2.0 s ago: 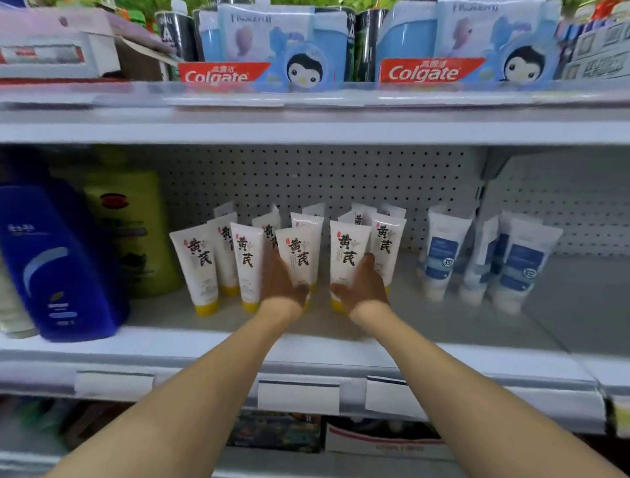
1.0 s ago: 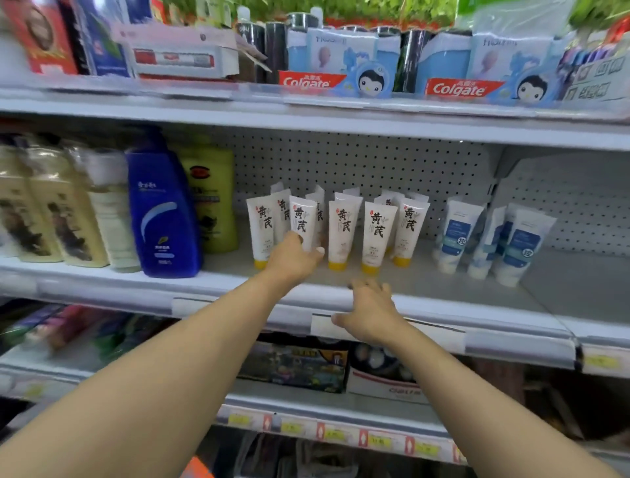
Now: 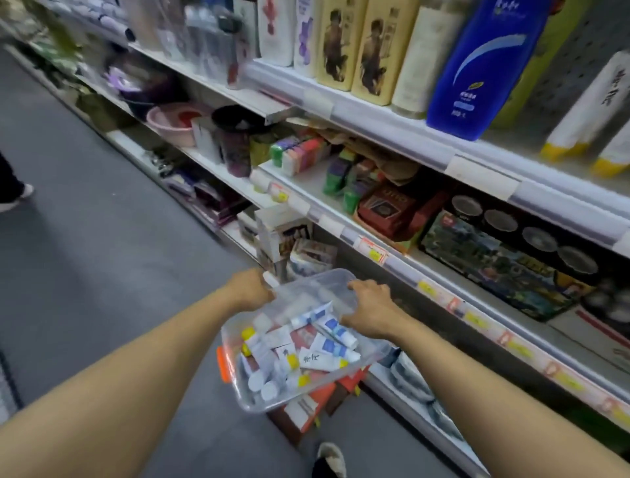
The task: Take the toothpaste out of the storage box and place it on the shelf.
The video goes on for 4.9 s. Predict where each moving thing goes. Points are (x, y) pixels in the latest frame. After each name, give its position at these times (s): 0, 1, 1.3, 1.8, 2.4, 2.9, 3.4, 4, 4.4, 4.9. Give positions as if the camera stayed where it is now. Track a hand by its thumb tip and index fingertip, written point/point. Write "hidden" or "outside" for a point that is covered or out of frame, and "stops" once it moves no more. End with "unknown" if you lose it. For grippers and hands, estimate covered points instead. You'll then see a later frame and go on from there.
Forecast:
white tube with yellow cap: hidden (261, 334) (261, 334) (267, 337) (267, 348) (273, 318) (284, 312) (299, 225) (376, 154) (599, 106)
white tube with yellow cap: hidden (315, 355) (315, 355) (315, 354) (322, 327) (327, 325) (341, 309) (382, 244) (487, 203) outside
left hand: (275, 292)/(264, 284) (272, 343)/(264, 339) (268, 346)/(261, 343) (265, 346)/(265, 332) (259, 345)/(265, 333) (275, 324)/(269, 315) (283, 314)/(285, 322) (310, 249)/(308, 227) (382, 183)/(371, 151) (590, 151)/(576, 111)
right hand: (337, 314)/(350, 280) (325, 359)/(326, 347) (325, 368)/(328, 351) (323, 364)/(324, 346) (324, 341)/(330, 331) (326, 340)/(333, 330) (340, 315)/(342, 312) (364, 259)/(380, 241) (460, 215)/(496, 200) outside

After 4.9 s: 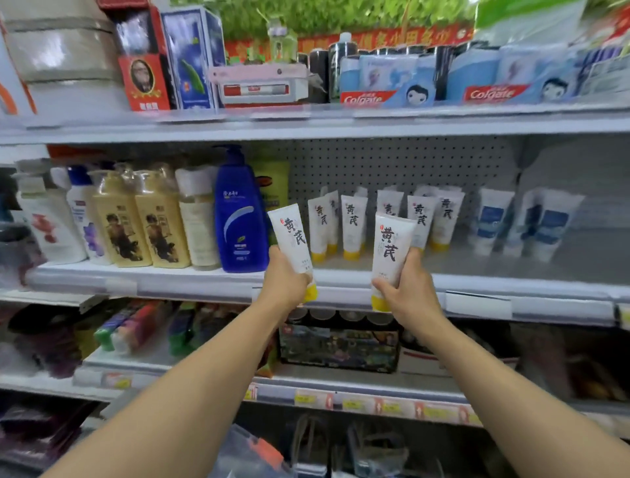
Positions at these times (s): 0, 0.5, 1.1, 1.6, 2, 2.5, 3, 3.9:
white tube with yellow cap: (293, 246) (366, 218) (364, 224) (323, 229) (320, 229) (325, 234) stops
white tube with yellow cap: (390, 258) (464, 222) (447, 222) stops
left hand: (306, 271)/(288, 249) (374, 239)/(362, 218) (374, 243)/(359, 222) (329, 252)/(315, 231) (329, 251)/(313, 240) (327, 250)/(309, 238) (233, 306)/(219, 303) outside
right hand: (375, 276)/(397, 256) (451, 240)/(463, 233) (438, 242)/(453, 229) (401, 253)/(412, 241) (369, 271)/(376, 249) (354, 276)/(361, 249) (256, 364)/(253, 313) outside

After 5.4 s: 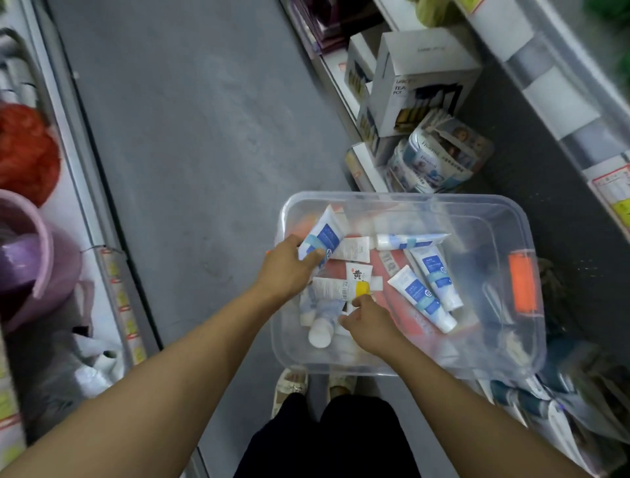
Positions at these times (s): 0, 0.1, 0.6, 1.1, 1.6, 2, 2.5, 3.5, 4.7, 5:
white tube with blue label: (321, 239) (310, 238) (299, 246) (338, 219) outside hidden hidden hidden hidden hidden
white tube with blue label: (325, 322) (324, 323) (343, 320) (442, 273) hidden hidden hidden hidden hidden hidden
left hand: (317, 246)/(310, 247) (305, 249)/(301, 248) (293, 255)/(290, 250) (330, 219)/(335, 222) outside unknown
right hand: (339, 316)/(353, 306) (326, 311)/(343, 307) (347, 322)/(350, 318) (431, 260)/(423, 282) unknown

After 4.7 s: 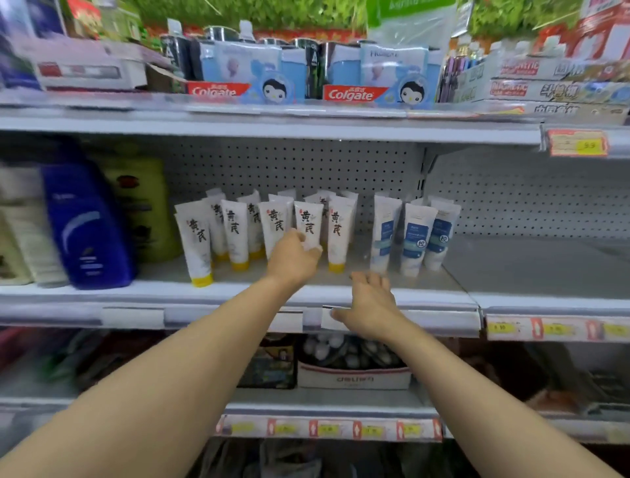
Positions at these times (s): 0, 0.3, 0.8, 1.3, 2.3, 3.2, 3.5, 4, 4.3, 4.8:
left hand: (317, 244)/(303, 235) (174, 300)/(161, 290) outside outside outside outside outside outside outside outside
right hand: (329, 306)/(352, 272) (204, 376)/(227, 320) outside outside outside outside outside outside outside outside

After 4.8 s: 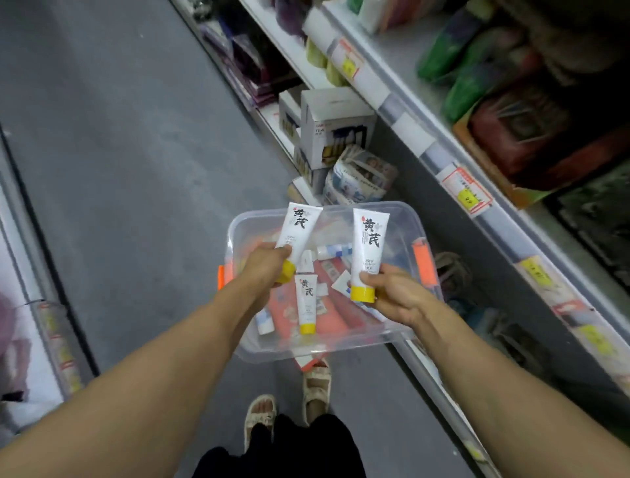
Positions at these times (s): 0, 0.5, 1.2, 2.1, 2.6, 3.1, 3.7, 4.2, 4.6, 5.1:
white tube with yellow cap: (296, 237) (367, 81) hidden hidden hidden hidden hidden hidden hidden hidden
white tube with yellow cap: (367, 252) (560, 161) hidden hidden hidden hidden hidden hidden hidden hidden
left hand: (288, 246)/(292, 245) (374, 141)/(369, 114) outside outside outside unknown
right hand: (357, 278)/(349, 265) (495, 199)/(528, 169) unknown

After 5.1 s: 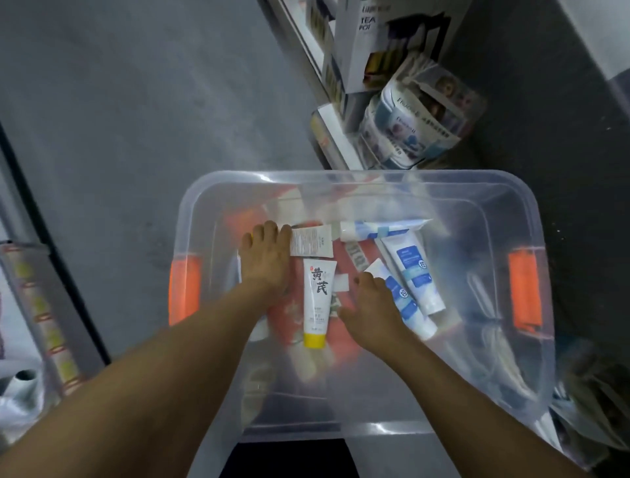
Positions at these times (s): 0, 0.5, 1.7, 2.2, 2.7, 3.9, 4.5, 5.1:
white tube with yellow cap: (303, 241) (297, 244) (345, 258) (433, 204) hidden hidden hidden hidden
white tube with yellow cap: (317, 302) (317, 302) (435, 270) outside hidden hidden hidden hidden
left hand: (284, 262)/(285, 226) (275, 266)/(271, 242) (346, 269)/(344, 265) (463, 337)/(446, 183) unknown
right hand: (343, 306)/(355, 281) (325, 311)/(343, 281) (412, 291)/(442, 265) outside unknown

